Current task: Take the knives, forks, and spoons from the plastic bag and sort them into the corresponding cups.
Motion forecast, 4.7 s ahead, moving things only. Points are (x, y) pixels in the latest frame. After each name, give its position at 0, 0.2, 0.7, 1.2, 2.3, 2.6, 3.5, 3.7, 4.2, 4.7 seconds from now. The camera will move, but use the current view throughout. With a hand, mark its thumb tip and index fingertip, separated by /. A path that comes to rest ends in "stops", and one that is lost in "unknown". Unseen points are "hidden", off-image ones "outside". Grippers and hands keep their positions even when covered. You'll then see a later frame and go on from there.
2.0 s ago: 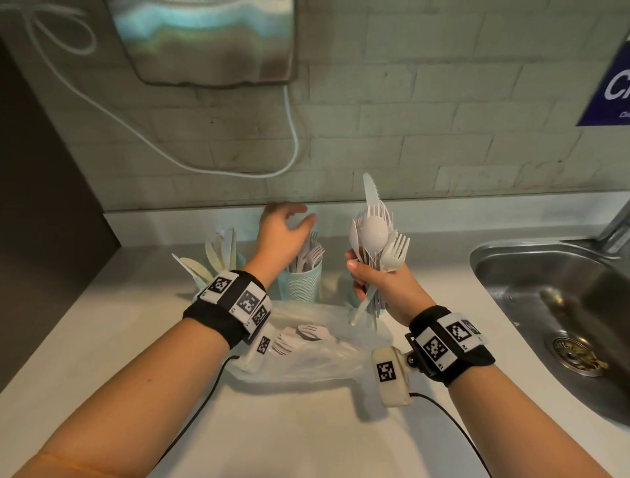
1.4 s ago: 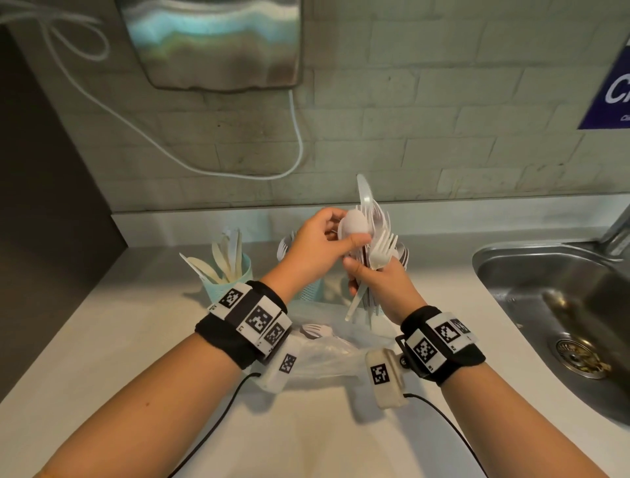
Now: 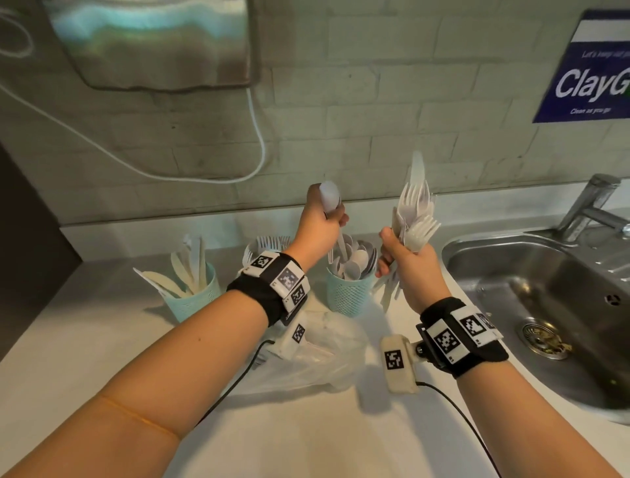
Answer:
bunch of white plastic cutlery: (411, 232) (404, 231) (381, 237) (361, 238) (291, 249) (290, 254) (301, 245) (298, 246) (291, 242) (285, 248)
white plastic spoon: (332, 202) (338, 215) hidden hidden hidden hidden hidden hidden hidden hidden
white plastic knives: (416, 174) (407, 176) (376, 182) (354, 178) (252, 200) (216, 189) (270, 202) (255, 180) (256, 193) (239, 191)
left hand: (338, 204)/(330, 194) (347, 219)/(339, 209) (356, 250)/(346, 228) (334, 224)/(336, 223) (242, 169)/(257, 190) (157, 113)/(193, 132) (292, 211)/(281, 224) (273, 183)/(265, 181) (288, 195)/(279, 201) (245, 173)/(257, 191)
right hand: (383, 231)/(389, 250) (377, 233)/(382, 252) (354, 242)/(348, 248) (333, 244)/(327, 248) (274, 260)/(279, 268) (273, 263)/(275, 272) (296, 258)/(297, 251) (295, 261)/(294, 254) (287, 253)/(290, 253) (276, 259)/(281, 264)

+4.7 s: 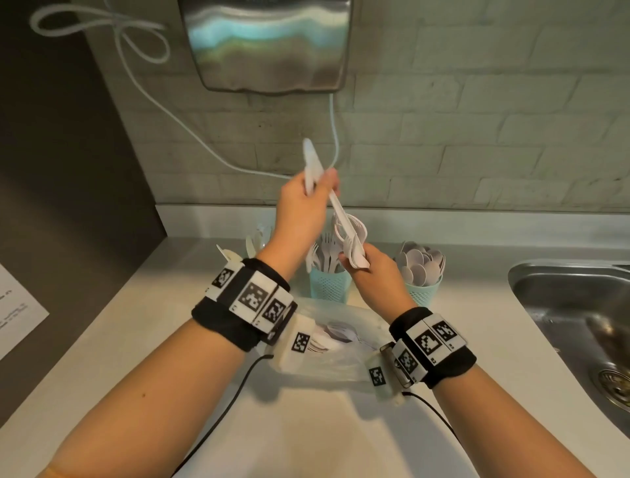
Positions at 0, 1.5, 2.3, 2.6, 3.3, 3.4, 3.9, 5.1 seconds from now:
bunch of white plastic cutlery: (352, 244) (322, 234) (322, 255) hidden hidden hidden hidden hidden
bunch of white plastic cutlery: (333, 336) (333, 336) (333, 336) (333, 336) (328, 342) (327, 343) (326, 342) (371, 283)
white plastic knives: (323, 185) (263, 237) hidden hidden hidden hidden hidden hidden
left hand: (331, 170)/(339, 187) (268, 227)/(267, 223) (300, 262)/(298, 264) (310, 353)/(293, 319) (292, 384)/(294, 311) (294, 385)/(295, 312) (278, 362)/(285, 308) (359, 263)/(340, 249)
right hand: (343, 253)/(347, 259) (303, 234)/(323, 203) (314, 240)/(320, 230) (323, 335)/(321, 341) (329, 368)/(348, 334) (325, 372)/(339, 336) (332, 356)/(334, 341) (331, 294)/(337, 267)

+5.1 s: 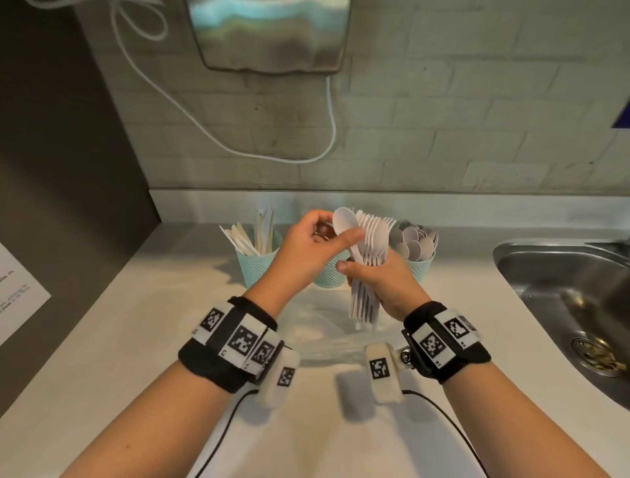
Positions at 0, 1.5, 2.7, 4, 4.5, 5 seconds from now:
bunch of white plastic cutlery: (368, 261) (365, 271) (361, 266) (369, 264) (460, 215) (459, 238)
few white plastic spoons: (346, 229) (274, 205) (344, 237) (324, 202) (367, 190) (404, 199)
left hand: (365, 233)/(345, 223) (253, 176)/(265, 174) (349, 240)/(352, 228) (324, 167)/(329, 168) (368, 146)/(376, 146) (417, 178)/(419, 178)
right hand: (337, 265)/(342, 241) (344, 269)/(345, 265) (337, 266)/(350, 248) (345, 267)/(348, 249) (435, 207)/(445, 200) (433, 225)/(442, 223)

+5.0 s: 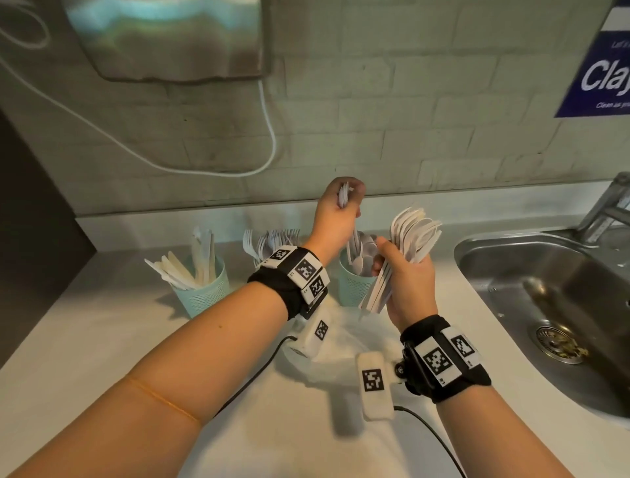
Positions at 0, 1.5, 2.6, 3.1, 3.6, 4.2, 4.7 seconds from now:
bunch of white plastic cutlery: (404, 254) (302, 285) (331, 278) (317, 275) (308, 280) (304, 285) (306, 279)
few white plastic forks: hidden (287, 246) (232, 218) (279, 248) hidden hidden hidden
left hand: (360, 188)/(361, 189) (271, 246)/(276, 254) (211, 193)/(215, 192) (269, 238)/(271, 229) (281, 224)/(279, 223) (291, 259)/(293, 251) (290, 251)/(293, 238)
right hand: (378, 241)/(387, 237) (274, 293)/(281, 272) (312, 264)/(313, 271) (297, 265)/(293, 262) (285, 270)/(281, 265) (290, 265)/(278, 273) (286, 265)/(284, 271)

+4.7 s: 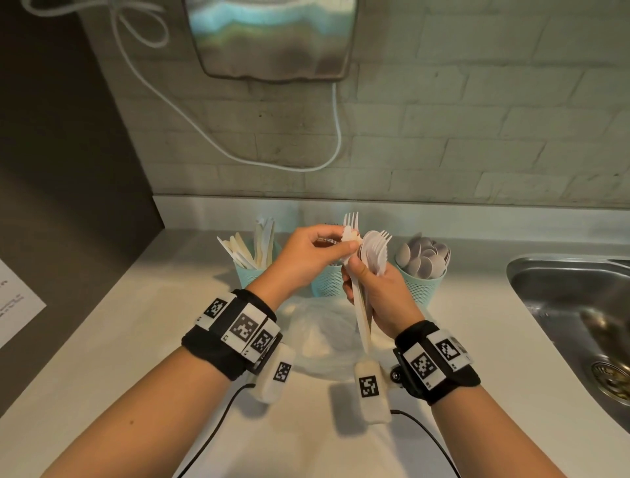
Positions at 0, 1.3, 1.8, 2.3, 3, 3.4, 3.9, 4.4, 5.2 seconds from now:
bunch of white plastic cutlery: (367, 271) (366, 263) (366, 257) (360, 259) (362, 260) (363, 262) (362, 265) (358, 267) (372, 272)
white plastic knives: hidden (310, 202) (281, 278) (339, 222) (242, 196) (260, 224) (265, 237) hidden hidden
pair of white plastic forks: hidden hidden hidden hidden hidden (352, 233) (348, 239) (342, 240) (299, 203)
left hand: (355, 243)/(359, 231) (321, 200)/(326, 204) (372, 250)/(351, 258) (355, 224)/(344, 236) (235, 161)/(246, 162) (266, 223)/(267, 211) (268, 218)/(263, 215) (326, 206)/(319, 211) (303, 199)/(310, 203)
right hand: (350, 256)/(346, 261) (342, 260)/(349, 260) (353, 268)/(361, 253) (352, 272)/(358, 260) (352, 265)/(357, 259) (348, 254)/(344, 263) (341, 263)/(343, 265) (334, 266)/(338, 266) (347, 265)/(352, 266)

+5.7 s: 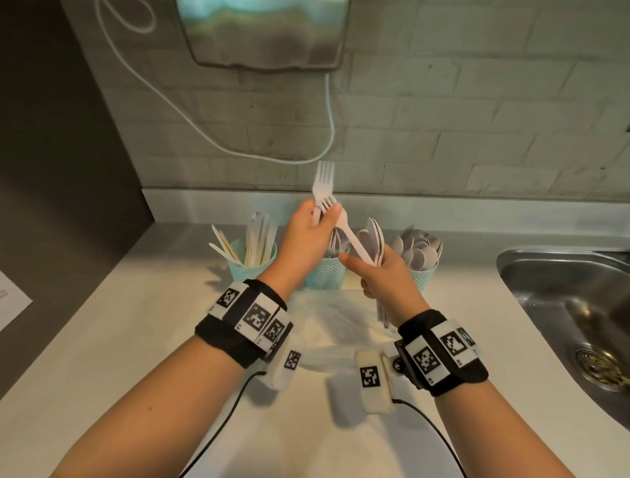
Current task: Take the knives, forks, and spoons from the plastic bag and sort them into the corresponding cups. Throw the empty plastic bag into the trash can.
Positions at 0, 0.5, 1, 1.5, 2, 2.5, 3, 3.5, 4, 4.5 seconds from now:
clear plastic bag: (335, 330) (335, 330) (335, 330) (335, 330) (335, 330) (335, 330) (335, 330) (335, 330) (343, 371) (271, 341)
bunch of white plastic cutlery: (375, 256) (416, 229) (455, 203) (448, 208) (434, 218) (423, 233) hidden hidden hidden hidden
pair of white plastic forks: (330, 205) (308, 175) (333, 204) (330, 211) (333, 231) hidden hidden hidden hidden hidden
left hand: (337, 206)/(338, 209) (308, 154)/(326, 179) (341, 204)/(353, 212) (328, 219)/(337, 222) (348, 237)/(340, 231) (340, 236)/(345, 223) (347, 240)/(342, 219) (374, 361)/(373, 297) (316, 342)/(325, 314) (316, 276)/(332, 276)
right hand: (342, 255)/(354, 252) (379, 222)/(388, 226) (426, 192)/(427, 200) (413, 208)/(419, 207) (406, 219)/(415, 214) (401, 227)/(408, 223) (406, 235)/(402, 231) (402, 251)/(402, 244) (390, 369)/(385, 335) (292, 319)/(323, 256)

